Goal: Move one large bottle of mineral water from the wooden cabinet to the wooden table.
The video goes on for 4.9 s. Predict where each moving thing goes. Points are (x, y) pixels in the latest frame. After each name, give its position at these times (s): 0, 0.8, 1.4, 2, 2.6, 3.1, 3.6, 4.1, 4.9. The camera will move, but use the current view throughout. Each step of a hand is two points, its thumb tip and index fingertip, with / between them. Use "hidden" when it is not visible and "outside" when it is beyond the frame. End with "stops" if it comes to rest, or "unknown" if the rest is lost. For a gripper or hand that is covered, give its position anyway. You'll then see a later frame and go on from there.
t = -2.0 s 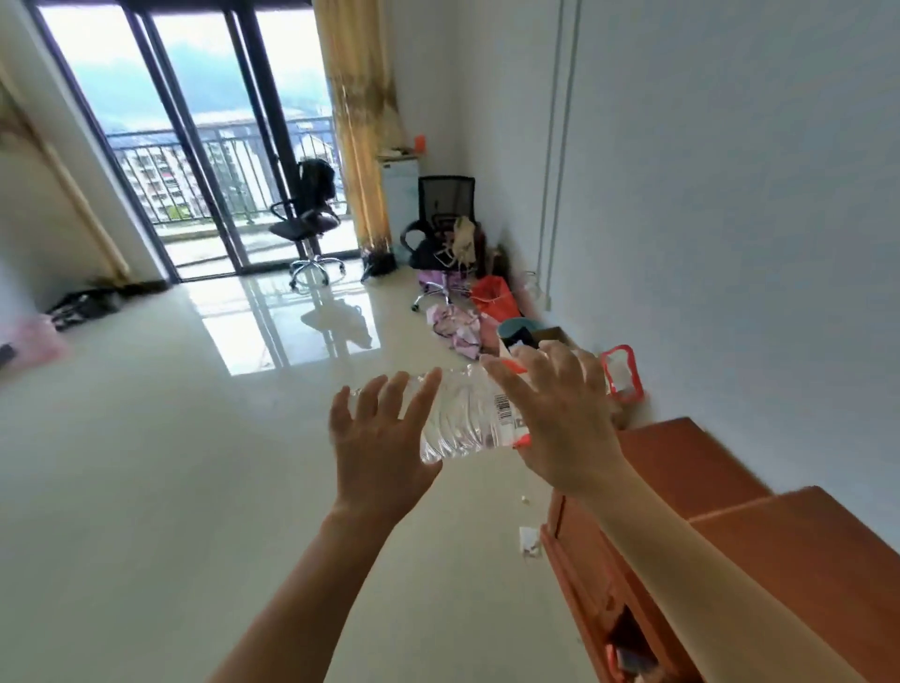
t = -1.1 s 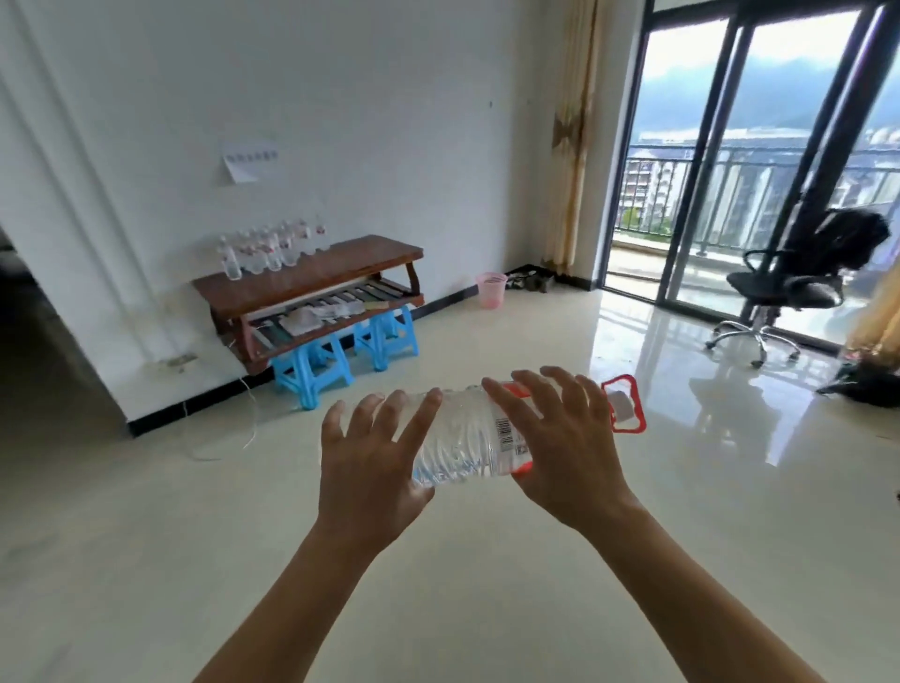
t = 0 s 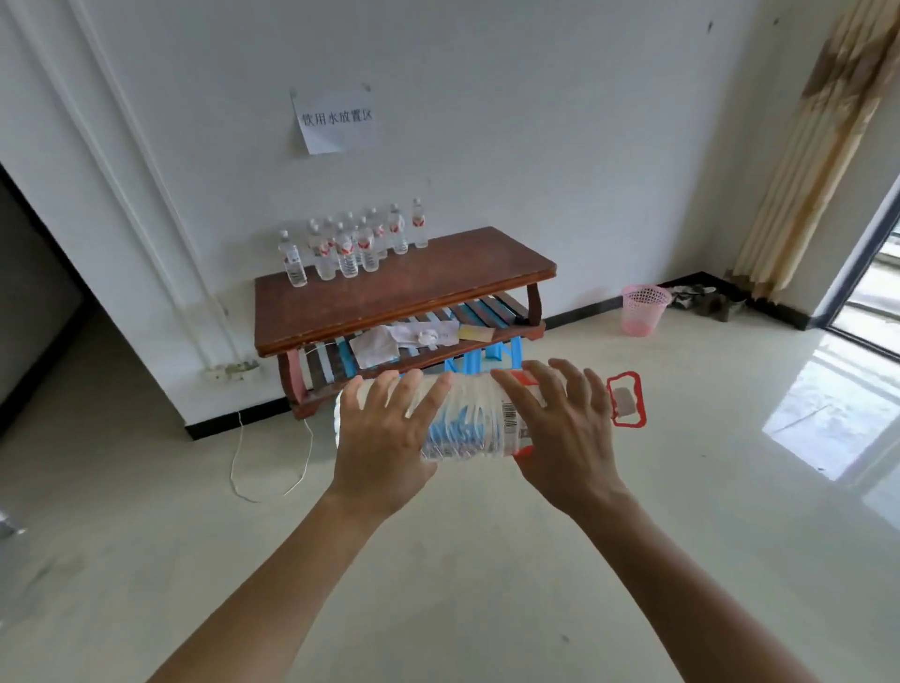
large ribbed water bottle with white cap and red handle: (481, 414) (454, 244) (441, 212) (414, 224) (423, 213) (407, 216) (412, 217) (412, 217) hidden
left hand: (434, 468)/(438, 378) (431, 265)/(435, 224) (429, 228)/(425, 201) (407, 241)/(400, 225) (419, 235)/(408, 222) (415, 239)/(403, 232) (390, 212)/(389, 210) (347, 196)/(331, 193) (359, 299)/(341, 310)
right hand: (509, 460)/(502, 374) (474, 269)/(463, 225) (463, 225)/(445, 199) (423, 216)/(448, 208) (417, 202)/(436, 204) (400, 210)/(408, 196) (409, 200)/(415, 183) (367, 188)/(361, 177) (308, 292)/(259, 276)

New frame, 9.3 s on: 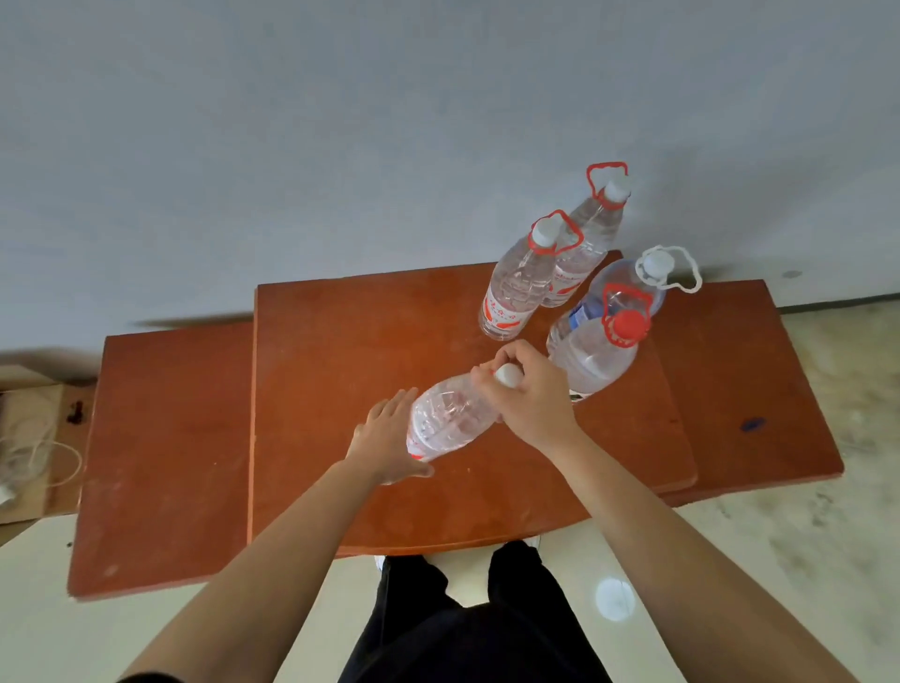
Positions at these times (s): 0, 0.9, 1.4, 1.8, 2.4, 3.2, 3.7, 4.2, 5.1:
large Wahaha water bottle with white cap and red handle: (453, 414) (394, 453) (398, 454) (395, 455) (224, 547) hidden hidden hidden hidden
left hand: (437, 473)/(411, 388) (377, 483)/(356, 420) (372, 482)/(353, 421) (374, 489)/(355, 429) (244, 674)/outside unknown
right hand: (476, 370)/(493, 373) (422, 462)/(402, 398) (414, 458)/(403, 409) (419, 461)/(403, 413) (295, 562)/(201, 512) unknown

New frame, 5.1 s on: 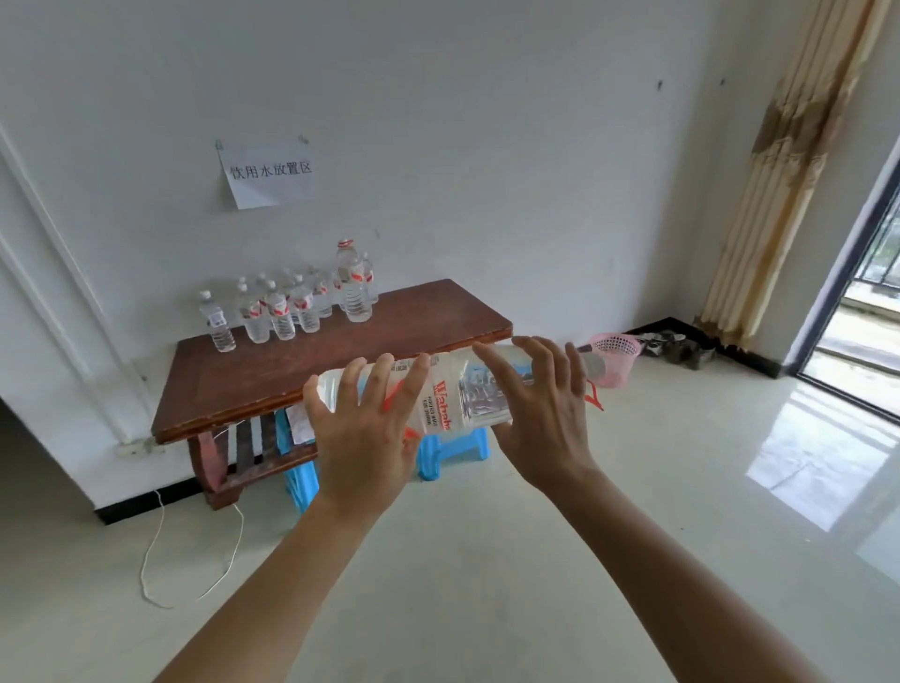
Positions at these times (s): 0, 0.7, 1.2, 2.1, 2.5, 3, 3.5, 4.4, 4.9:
large Wahaha water bottle with white cap and red handle: (457, 390) (366, 278) (360, 263) (337, 285) (330, 285) (324, 282) (323, 281) hidden hidden
left hand: (411, 437)/(412, 358) (347, 305)/(336, 263) (346, 284)/(339, 254) (332, 309)/(323, 294) (323, 297)/(329, 295) (318, 294)/(323, 290) (297, 286)/(301, 296) (45, 309)/outside outside
right hand: (510, 415)/(486, 342) (399, 295)/(377, 252) (383, 277)/(372, 240) (342, 262)/(345, 264) (319, 259)/(325, 264) (311, 261)/(320, 268) (316, 277)/(334, 268) (118, 289)/(112, 270) outside

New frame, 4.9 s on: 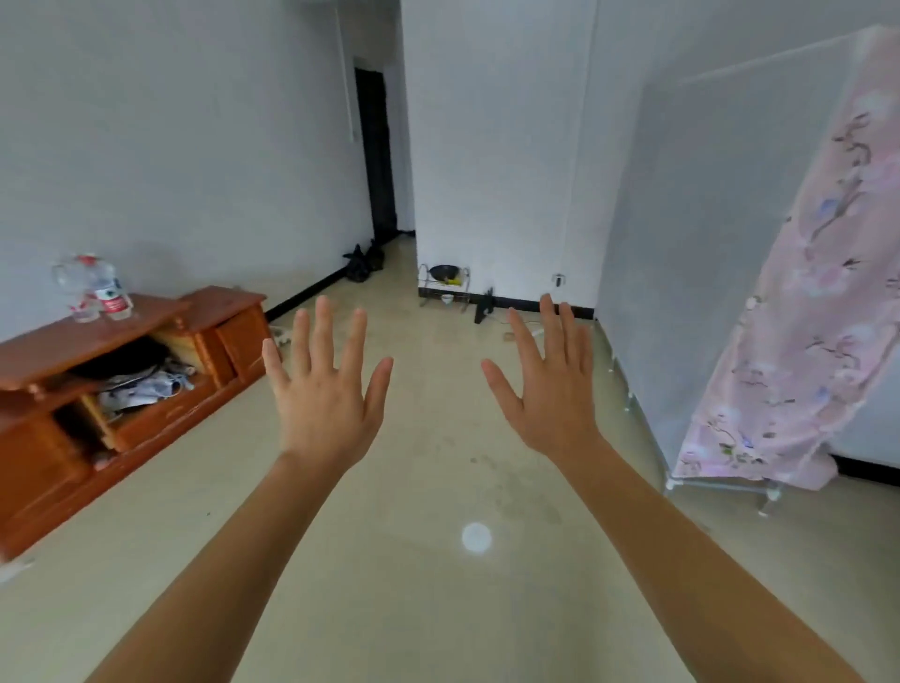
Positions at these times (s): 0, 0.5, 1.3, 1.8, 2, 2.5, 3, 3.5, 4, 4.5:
large water bottle with red cap and red-white label: (108, 289) (108, 289) (108, 289) (108, 289) (108, 289) (108, 289) (108, 289) (109, 289) (166, 306) (162, 327)
left hand: (382, 361)/(353, 317) (251, 272)/(216, 249) (118, 239)/(89, 220) (103, 217)/(81, 205) (90, 211)/(67, 204) (72, 230)/(51, 220) (89, 255)/(65, 247) (105, 279)/(80, 279) (147, 295)/(136, 287) (146, 308)/(135, 302)
right hand: (491, 359)/(513, 314) (317, 272)/(322, 240) (178, 242)/(177, 213) (149, 222)/(151, 200) (130, 215)/(131, 198) (114, 227)/(111, 206) (108, 245)/(104, 233) (92, 254)/(88, 254) (167, 268)/(169, 269) (158, 292)/(158, 283)

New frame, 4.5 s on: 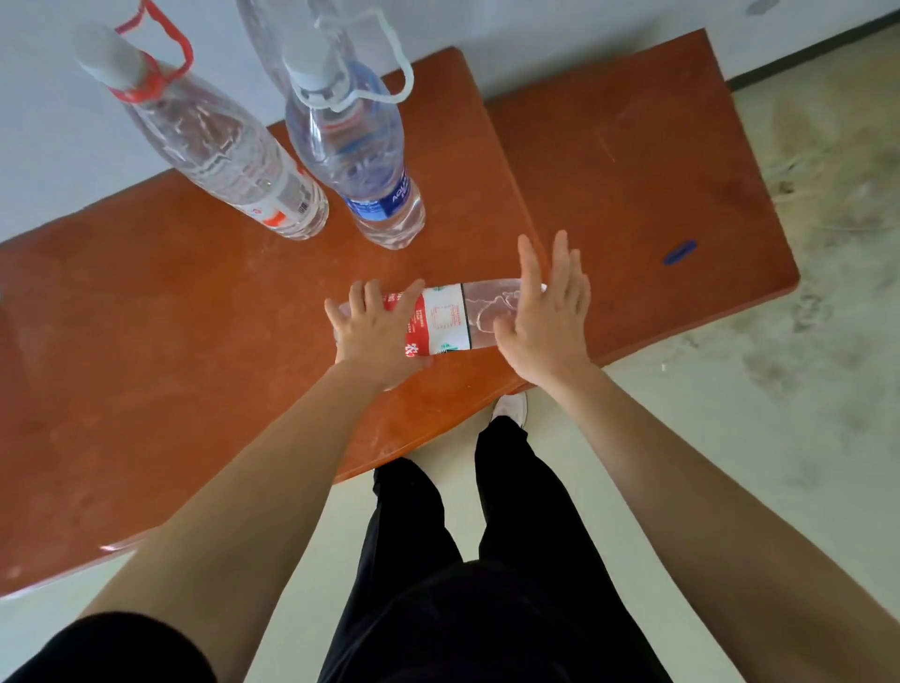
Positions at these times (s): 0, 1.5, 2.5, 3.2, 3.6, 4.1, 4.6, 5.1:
large water bottle with red cap and red-white label: (457, 318) outside hidden hidden hidden hidden hidden outside
left hand: (434, 358)/(415, 278) outside unknown
right hand: (498, 308)/(524, 239) outside unknown

